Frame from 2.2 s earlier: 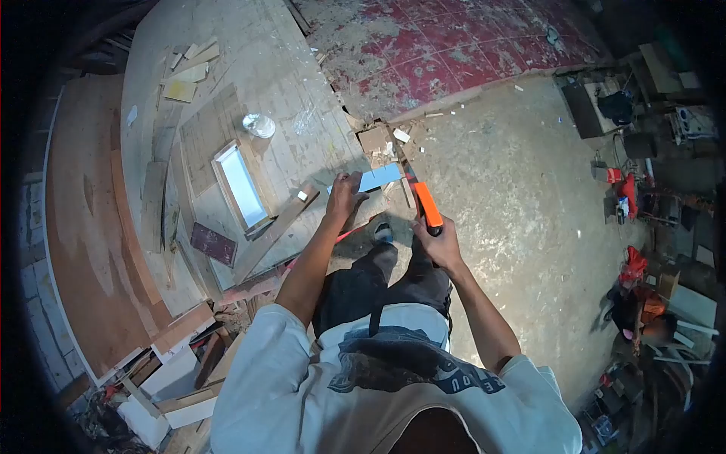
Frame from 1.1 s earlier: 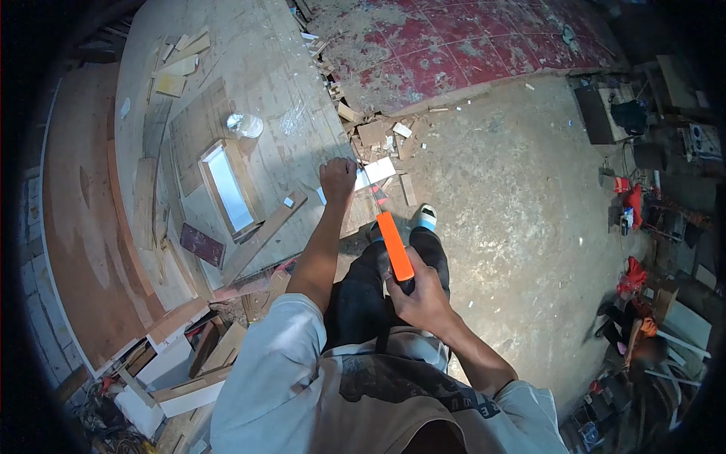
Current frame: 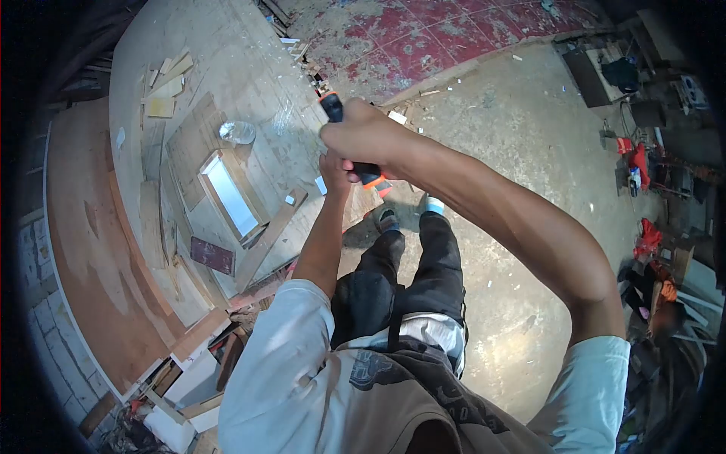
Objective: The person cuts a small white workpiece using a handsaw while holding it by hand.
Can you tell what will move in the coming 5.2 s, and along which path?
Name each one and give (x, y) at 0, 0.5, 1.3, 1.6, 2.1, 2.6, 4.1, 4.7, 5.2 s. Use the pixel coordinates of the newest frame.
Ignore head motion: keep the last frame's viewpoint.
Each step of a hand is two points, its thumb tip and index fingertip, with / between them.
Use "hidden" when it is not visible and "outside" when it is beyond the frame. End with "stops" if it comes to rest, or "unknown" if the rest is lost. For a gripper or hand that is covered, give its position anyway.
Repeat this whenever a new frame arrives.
orange-handled handsaw: (373, 182) (355, 161) (360, 161) (347, 155) (355, 155) (361, 168) (356, 141) (354, 151) (379, 198)
small white rectangular board: (322, 185) (356, 173) (355, 172) (356, 169) (357, 170) (322, 183) (322, 182) (354, 169) (359, 166)
right hand: (325, 135)/(330, 140) (334, 137)/(331, 137) (328, 125)/(333, 132) (327, 132)/(323, 125) (329, 127)/(331, 129) (336, 141)/(339, 143) (349, 161)/(348, 151) (356, 184)/(353, 165) (379, 238)/(376, 220)

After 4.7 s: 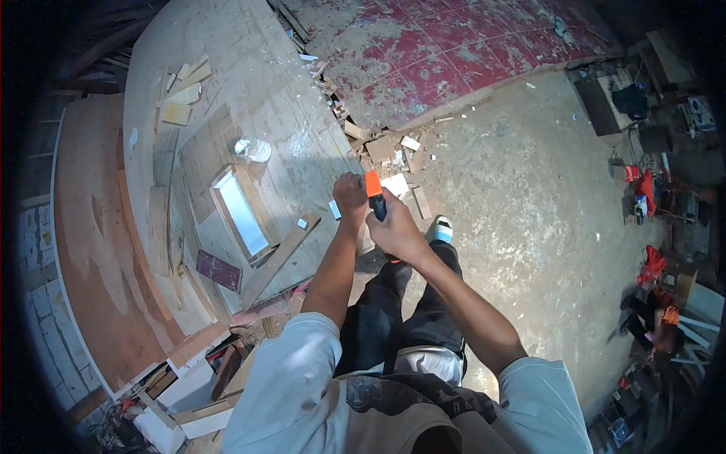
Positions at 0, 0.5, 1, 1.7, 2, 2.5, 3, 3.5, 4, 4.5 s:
orange-handled handsaw: (373, 184) (397, 235) (395, 257) (391, 225) (390, 224) (394, 236) (396, 229) (388, 223) (399, 247) (394, 224)
right hand: (374, 217)/(371, 197) (395, 275)/(393, 256) (401, 309)/(395, 290) (394, 272)/(394, 262) (391, 270)/(389, 253) (392, 272)/(392, 257) (389, 264)/(393, 251) (388, 264)/(390, 250) (395, 284)/(397, 273) (394, 267)/(396, 253)

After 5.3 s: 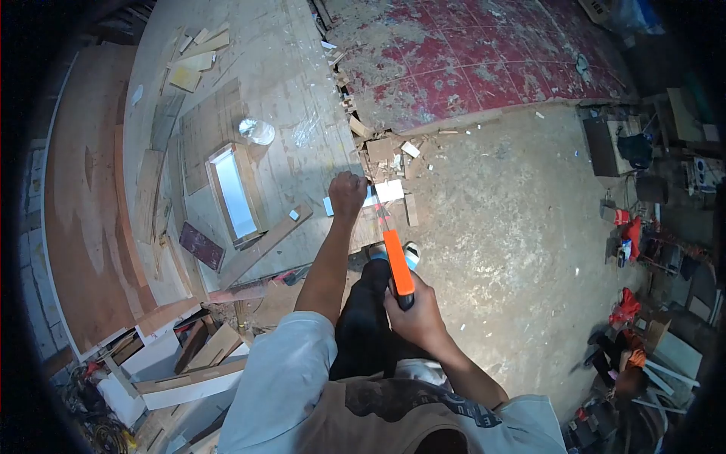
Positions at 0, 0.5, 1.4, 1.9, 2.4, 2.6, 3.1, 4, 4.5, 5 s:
orange-handled handsaw: (396, 253) (385, 222) (384, 204) (380, 172) (371, 197) (384, 201) (369, 193) (384, 204) (396, 198) (393, 239)
small white rectangular board: (369, 196) (369, 198) (370, 201) (331, 212) (329, 210) (367, 204) (369, 202) (329, 207) (368, 201) (370, 199)
right hand: (385, 282)/(390, 280) (381, 261)/(382, 243) (376, 238)/(380, 232) (364, 188)/(370, 184) (356, 174)/(355, 180) (362, 171)/(363, 171) (352, 169)/(354, 177) (360, 175)/(362, 173) (359, 157)/(371, 168) (389, 286)/(391, 254)

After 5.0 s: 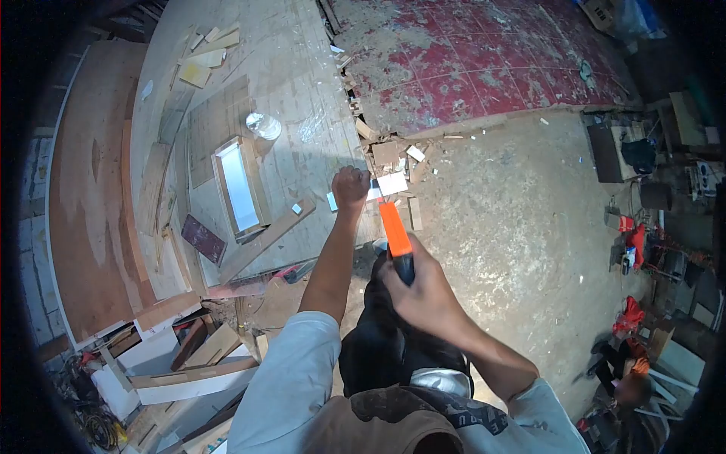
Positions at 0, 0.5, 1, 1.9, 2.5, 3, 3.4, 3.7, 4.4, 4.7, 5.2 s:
orange-handled handsaw: (394, 224) (395, 223) (386, 210) (400, 242) (394, 228) stops
right hand: (389, 272)/(392, 240) (389, 254)/(393, 249) (380, 249)/(383, 236) (395, 283)/(399, 272) (387, 265)/(393, 260) (389, 266)/(394, 261) (390, 266)/(393, 261) (391, 266)/(394, 259) (387, 259)/(389, 255) stops

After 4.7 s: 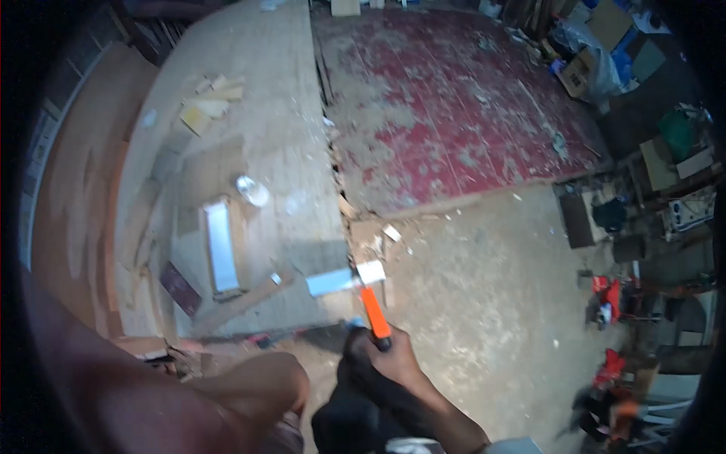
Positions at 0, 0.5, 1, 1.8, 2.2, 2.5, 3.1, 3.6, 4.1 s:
orange-handled handsaw: (373, 308) (372, 308) (374, 307) (372, 305) (371, 304) (370, 295) (375, 307) (371, 319) (361, 285)
right hand: (367, 341)/(367, 329) (366, 337)/(368, 330) (367, 341)/(375, 342) (366, 337)/(369, 332) (366, 337)/(369, 331) (367, 335)/(372, 331) (368, 340)/(373, 335) (367, 358)/(369, 347) (356, 316)/(359, 305)

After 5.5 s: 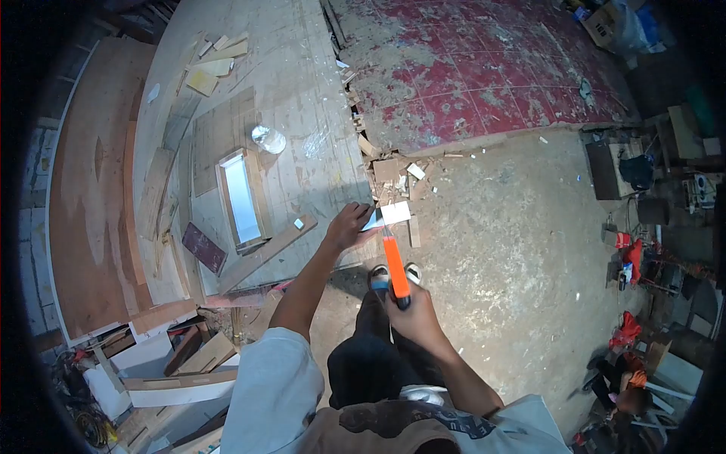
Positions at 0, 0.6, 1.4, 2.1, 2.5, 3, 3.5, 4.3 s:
orange-handled handsaw: (394, 259) (386, 229) (388, 237) (379, 230) (382, 204) (384, 203) (378, 209) (381, 211)
right hand: (388, 290)/(391, 287) (379, 260)/(384, 259) (384, 272)/(388, 268) (375, 262)/(381, 261) (371, 226)/(378, 215) (364, 172)/(370, 181) (366, 178)/(368, 186) (361, 178)/(366, 184)

